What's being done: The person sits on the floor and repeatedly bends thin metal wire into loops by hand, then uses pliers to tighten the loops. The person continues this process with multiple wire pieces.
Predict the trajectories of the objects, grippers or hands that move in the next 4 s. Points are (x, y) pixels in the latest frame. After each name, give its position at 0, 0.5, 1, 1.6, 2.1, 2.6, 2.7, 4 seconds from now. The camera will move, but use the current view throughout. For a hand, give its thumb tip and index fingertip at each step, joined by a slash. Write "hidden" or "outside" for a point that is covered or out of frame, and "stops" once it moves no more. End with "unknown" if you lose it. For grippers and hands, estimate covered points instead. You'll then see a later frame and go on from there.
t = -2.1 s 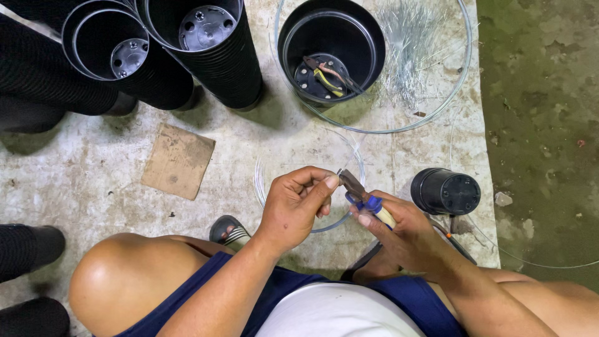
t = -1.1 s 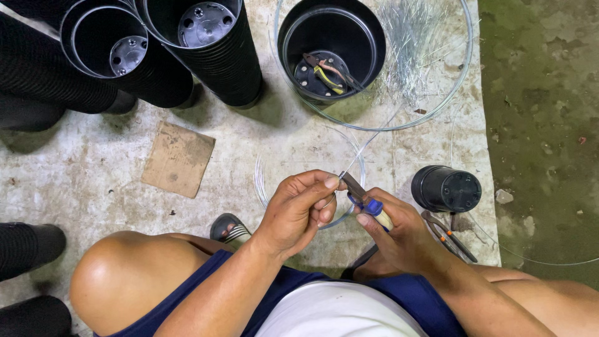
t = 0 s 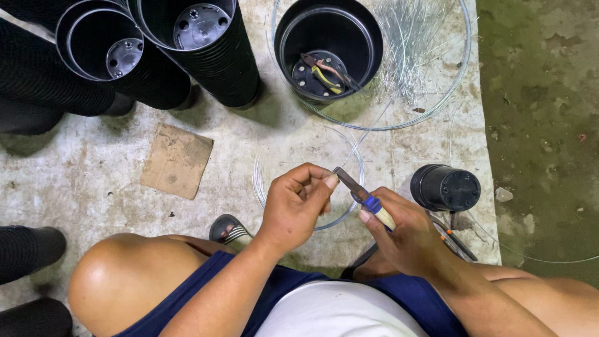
left hand: (336, 180)/(339, 183) (333, 181)/(326, 171) (332, 181)/(327, 169) (332, 183)/(327, 168) (333, 180)/(328, 171) (333, 180)/(329, 173) stops
right hand: (362, 215)/(366, 210) (361, 213)/(364, 205) (357, 217)/(351, 202) (359, 217)/(358, 210) (361, 217)/(359, 206) stops

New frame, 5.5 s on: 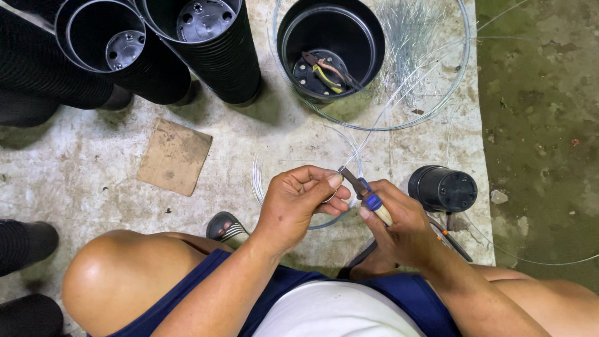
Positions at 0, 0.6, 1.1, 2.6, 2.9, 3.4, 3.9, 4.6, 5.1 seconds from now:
blue and cream handled pliers: (368, 197) (365, 197) (368, 201) (366, 197) (367, 199) (368, 196) (367, 198) (395, 169) (400, 171)
thin metal wire piece: (348, 161) (350, 159) (355, 163) (351, 157) (353, 158) (349, 159) (351, 157) (331, 145) (350, 165)
left hand: (334, 179)/(341, 182) (332, 179)/(337, 181) (333, 184)/(342, 187) (333, 180)/(336, 183) (335, 182)/(336, 187) (336, 182)/(337, 183) (336, 183)/(334, 184) (339, 177)/(342, 175) (354, 192)/(360, 190)
right hand: (361, 211)/(361, 198) (360, 215)/(356, 207) (361, 215)/(361, 206) (360, 215)/(357, 203) (363, 214)/(362, 210) (363, 213)/(359, 203) (363, 214)/(362, 200) (374, 195)/(373, 189) (375, 202)/(395, 210)

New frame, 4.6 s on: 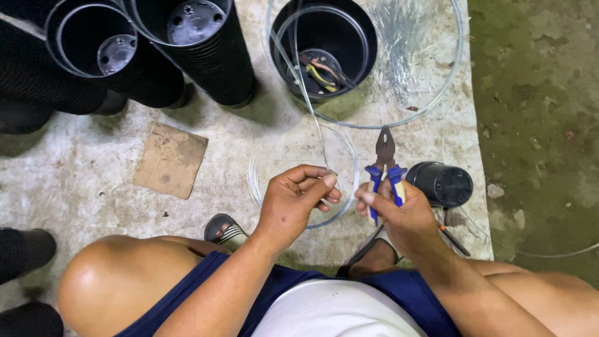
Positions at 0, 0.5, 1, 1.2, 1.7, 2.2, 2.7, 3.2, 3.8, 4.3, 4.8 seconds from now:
blue and cream handled pliers: (386, 170) (389, 172) (375, 180) (371, 180) (371, 194) (369, 198) (371, 191) (435, 151) (459, 172) (459, 178) (459, 178)
thin metal wire piece: (322, 148) (341, 168) (333, 167) (327, 164) (291, 137) (226, 126) (227, 128) (284, 142) (288, 150) (288, 156) (275, 154)
left hand: (330, 180)/(334, 177) (347, 194)/(352, 192) (342, 182)/(351, 185) (338, 179)/(348, 182) (295, 142)/(306, 142) (202, 107)/(218, 103) (196, 105)/(214, 100) (260, 113)/(265, 114) (260, 119)/(269, 119) (265, 122)/(272, 122) (243, 114)/(250, 118)
right hand: (367, 196)/(365, 191) (367, 203)/(387, 211) (356, 210)/(378, 214) (357, 205)/(369, 210) (360, 220)/(367, 221) (363, 220)/(361, 219) (368, 212)/(372, 212) (432, 160)/(422, 163) (444, 183)/(465, 180) (326, 195)/(321, 184) (334, 206)/(325, 197)

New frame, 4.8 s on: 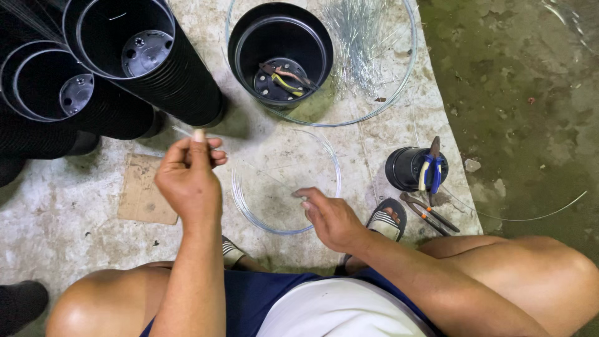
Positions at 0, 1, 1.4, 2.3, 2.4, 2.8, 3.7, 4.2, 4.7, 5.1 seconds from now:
thin metal wire piece: (239, 166) (373, 86) hidden hidden hidden hidden hidden hidden hidden hidden
thin metal wire piece: hidden hidden hidden hidden (342, 183) (344, 183) (386, 137) (426, 159) (366, 207) (336, 237)
left hand: (198, 132)/(207, 134) (237, 145)/(221, 120) (246, 153)/(224, 123) (256, 158)/(250, 137) (259, 159)/(253, 140) (266, 163)/(261, 144) (231, 153)/(195, 136) (252, 155)/(209, 149) (233, 151)/(244, 145) (253, 149)/(265, 139)
right hand: (308, 208)/(298, 201) (374, 93)/(364, 95) (368, 80)/(378, 75) (338, 189)/(348, 189) (343, 186)/(346, 189) (346, 181)/(346, 185) (391, 122)/(382, 119) (437, 119)/(430, 109) (380, 154)/(372, 141) (342, 185)/(331, 179)

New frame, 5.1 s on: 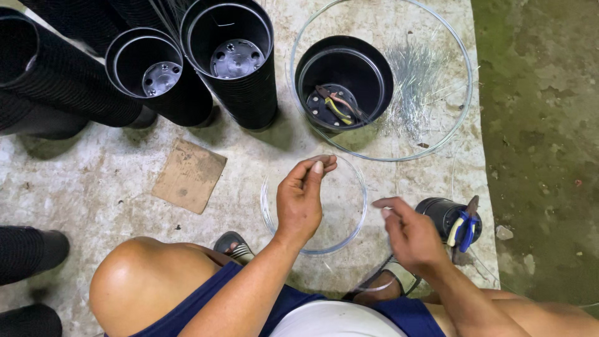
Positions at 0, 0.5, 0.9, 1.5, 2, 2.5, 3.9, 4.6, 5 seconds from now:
thin metal wire piece: (376, 267) (351, 192) (364, 188) (355, 197) hidden hidden (338, 192) (343, 191) (392, 187)
left hand: (319, 166)/(329, 159) (346, 183)/(352, 178) (355, 191)/(359, 185) (349, 188)/(354, 185) (335, 168)/(345, 163) (335, 165)/(346, 164) (247, 161)/(259, 156) (251, 165)/(261, 159) (275, 155)/(263, 137)
right hand: (387, 218)/(376, 210) (355, 221)/(351, 202) (371, 200)/(372, 172) (365, 209)/(368, 178) (344, 200)/(345, 192) (338, 195)/(340, 192) (399, 204)/(403, 199) (404, 203)/(409, 199) (397, 189)/(397, 189)

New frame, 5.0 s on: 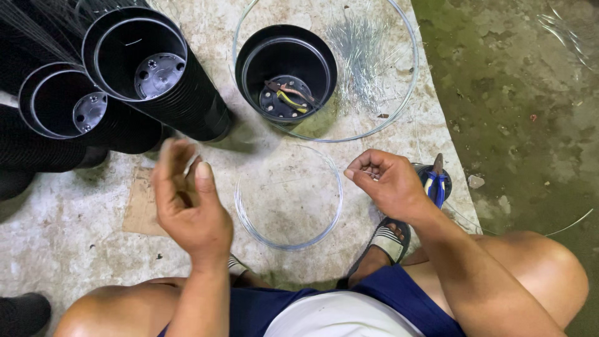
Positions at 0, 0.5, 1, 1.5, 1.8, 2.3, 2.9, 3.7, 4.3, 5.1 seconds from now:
thin metal wire piece: (344, 172) (323, 190) (321, 195) (321, 196) (322, 195) (323, 199) (324, 201) (326, 214) (328, 205) (327, 217)
left hand: (202, 174)/(183, 158) (318, 197)/(311, 180) (315, 195)/(318, 191) (313, 195)/(316, 191) (316, 197)/(315, 195) (317, 203)/(313, 205) (317, 207)/(315, 209) (325, 212)/(324, 226) (321, 212)/(321, 209) (324, 217)/(323, 231)
right hand: (349, 174)/(350, 173) (329, 190)/(330, 192) (326, 198)/(323, 198) (329, 196)/(326, 198) (329, 196)/(326, 196) (329, 205)/(327, 205) (341, 210)/(332, 203) (335, 233)/(335, 217) (342, 205)/(338, 208) (331, 225)/(331, 220)

